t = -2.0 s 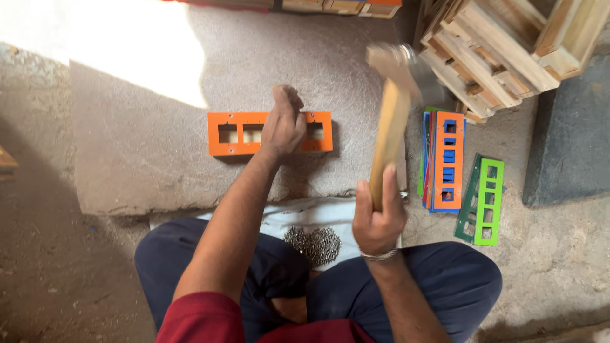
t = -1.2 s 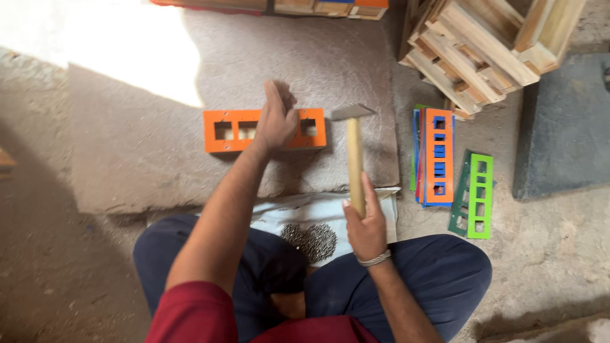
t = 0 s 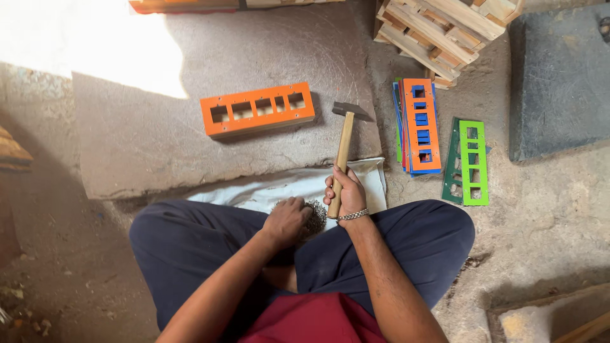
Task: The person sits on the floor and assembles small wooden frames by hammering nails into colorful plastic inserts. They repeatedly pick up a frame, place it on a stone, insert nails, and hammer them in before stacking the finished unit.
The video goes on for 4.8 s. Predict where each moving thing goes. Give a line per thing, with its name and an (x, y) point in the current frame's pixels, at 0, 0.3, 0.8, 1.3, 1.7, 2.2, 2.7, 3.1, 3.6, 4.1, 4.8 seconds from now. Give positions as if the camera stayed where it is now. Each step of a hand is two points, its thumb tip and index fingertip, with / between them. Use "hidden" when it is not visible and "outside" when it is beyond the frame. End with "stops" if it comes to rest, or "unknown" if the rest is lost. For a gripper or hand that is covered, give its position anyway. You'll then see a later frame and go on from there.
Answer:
wooden-handled hammer: (344, 148) (345, 149) (345, 146) (344, 144) (342, 141) (260, 115) (241, 109) (243, 105) (241, 108) (225, 106) (287, 122)
left hand: (302, 225)/(305, 214) (306, 223)/(304, 221) (270, 168)/(272, 165) (217, 92)/(219, 93) (226, 96)/(224, 98) (226, 94)/(225, 97) (220, 95)/(198, 76) (221, 94)/(195, 75) (213, 97)/(186, 73) (205, 100)/(187, 80) (212, 95)/(195, 77)
right hand: (337, 168)/(332, 164) (338, 168)/(334, 164) (338, 167)/(334, 163) (340, 165)/(333, 159) (333, 166)/(344, 149) (270, 161)/(275, 128) (261, 150)/(257, 117) (260, 147)/(256, 113) (258, 145)/(256, 109) (246, 136)/(246, 105) (292, 169)/(297, 136)

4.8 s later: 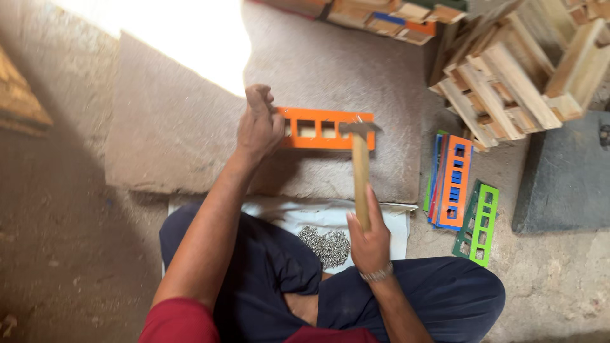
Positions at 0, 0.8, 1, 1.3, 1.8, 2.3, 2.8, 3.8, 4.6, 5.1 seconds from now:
wooden-handled hammer: (361, 167) (421, 203) (424, 198) (405, 199) (400, 198) (386, 160) (439, 154) (393, 211) (394, 206) (386, 207)
wooden frame with orange faceplate: (317, 130) (322, 157) (321, 158) (321, 155) (295, 139) (298, 137) (298, 138) (299, 147) (326, 150) (323, 151)
left hand: (279, 110)/(269, 87) (333, 173)/(324, 146) (334, 174)/(325, 149) (334, 174)/(324, 149) (308, 139)/(297, 130) (308, 136)/(300, 129) (309, 140)/(299, 132) (320, 203)/(306, 195) (304, 179)/(301, 128) (327, 255)/(325, 246)
right hand: (351, 214)/(372, 186) (398, 245)/(426, 223) (403, 249)/(428, 225) (388, 243)/(410, 219) (390, 240)/(409, 214) (384, 200)/(403, 176) (399, 205)/(430, 183) (384, 229)/(394, 207) (383, 224)/(396, 203) (375, 229)/(389, 206)

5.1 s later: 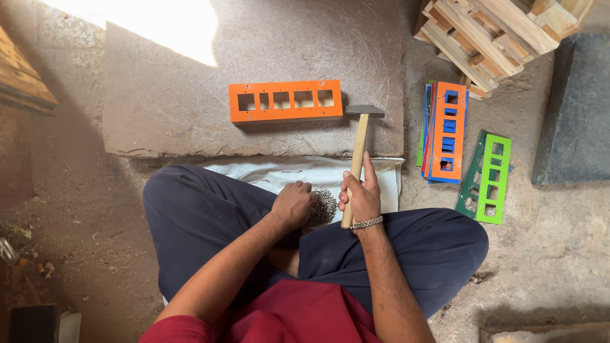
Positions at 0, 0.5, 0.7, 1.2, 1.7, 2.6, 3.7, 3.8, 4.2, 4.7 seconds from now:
wooden-handled hammer: (358, 152) (360, 156) (361, 157) (359, 154) (360, 144) (341, 110) (400, 88) (338, 103) (339, 107) (365, 152)
left hand: (312, 211)/(311, 202) (310, 158)/(314, 154) (307, 101)/(307, 101) (319, 84)/(319, 82) (322, 87)/(321, 85) (317, 82)/(307, 58) (306, 76)/(302, 58) (307, 76)/(302, 60) (305, 76)/(301, 62) (319, 101)/(314, 81)
right hand: (345, 174)/(365, 153) (348, 174)/(366, 155) (351, 172)/(366, 155) (353, 170)/(364, 153) (345, 173)/(368, 150) (341, 154)/(354, 121) (357, 129)/(379, 108) (342, 135)/(353, 110) (339, 145)/(355, 118) (352, 172)/(365, 152)

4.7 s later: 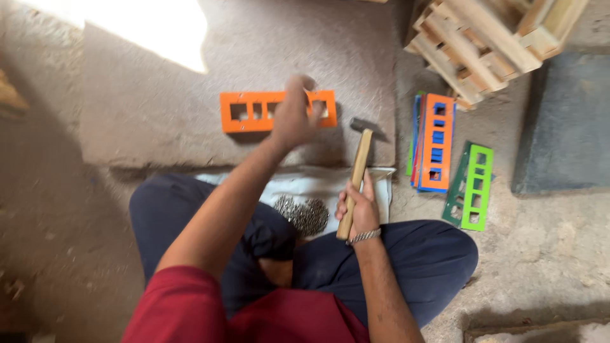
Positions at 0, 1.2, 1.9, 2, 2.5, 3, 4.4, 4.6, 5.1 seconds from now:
wooden-handled hammer: (360, 165) (358, 165) (360, 163) (359, 158) (296, 134) (269, 119) (274, 115) (270, 117) (425, 70)
left hand: (315, 112)/(310, 93) (270, 149)/(270, 148) (243, 91)/(245, 93) (244, 91)/(245, 94) (246, 94)/(245, 92) (242, 93)/(222, 69) (241, 93)/(219, 67) (242, 94)/(218, 66) (227, 96)/(207, 64)
right hand: (347, 185)/(359, 164) (347, 184)/(358, 164) (343, 187)/(364, 166) (339, 190)/(363, 165) (295, 183)/(307, 150) (280, 166)/(284, 131) (282, 165)/(287, 131) (282, 166)/(285, 130) (353, 117)/(387, 83)

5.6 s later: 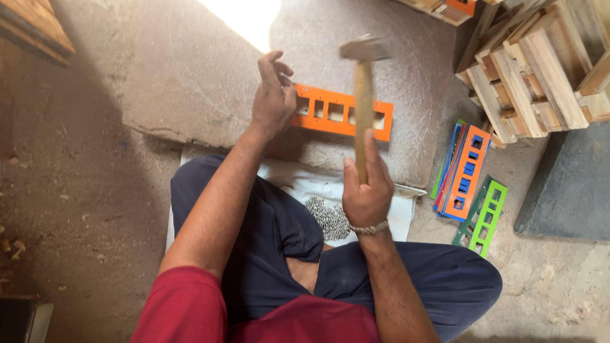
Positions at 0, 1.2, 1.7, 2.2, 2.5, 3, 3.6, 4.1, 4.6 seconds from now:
wooden-handled hammer: (364, 105) (375, 188) (359, 185) (363, 191) (547, 190) (369, 146) (364, 153) (388, 198) (401, 201)
wooden frame with orange faceplate: (335, 113) (356, 114) (346, 96) (361, 108) (362, 108) (364, 107) (365, 107) (315, 94) (343, 108)
left hand: (285, 88)/(278, 54) (305, 128)/(302, 88) (317, 126)/(287, 81) (312, 122)/(306, 90) (307, 122)/(299, 78) (310, 123)/(298, 78) (313, 122)/(301, 80) (286, 137)/(290, 135) (319, 164)/(336, 148)
right hand: (346, 166)/(368, 138) (355, 233)/(378, 207) (345, 232)/(364, 203) (348, 233)/(370, 206) (426, 223)/(453, 212) (357, 192)/(377, 167) (351, 198)/(371, 173) (364, 221)/(389, 197) (375, 218)/(391, 199)

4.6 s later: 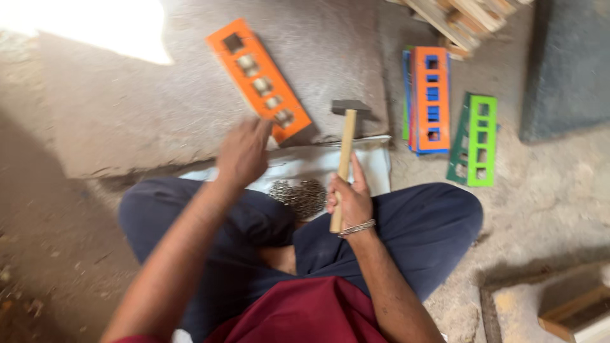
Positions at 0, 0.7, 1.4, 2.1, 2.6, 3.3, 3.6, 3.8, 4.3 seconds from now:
wooden-handled hammer: (347, 151) (346, 150) (318, 119) (327, 128) (338, 157) (341, 113) (337, 142) stops
wooden frame with orange faceplate: (259, 81) (238, 101) (245, 100) (244, 99) (309, 145) (328, 174) (284, 136) (285, 150) outside
left hand: (261, 144)/(270, 122) (270, 113)/(261, 84) (267, 88)/(267, 82) (268, 92)/(265, 82) (313, 154)/(287, 126) (332, 180)/(298, 148) (300, 138)/(278, 124) (285, 131)/(272, 125) (210, 190)/(198, 177)
right hand: (332, 177)/(351, 153) (329, 176)/(349, 151) (324, 168)/(335, 139) (326, 170)/(343, 141) (328, 161)/(338, 145) (321, 163)/(331, 146) (293, 207)/(334, 155) (292, 211)/(328, 162) (325, 71)/(351, 24)

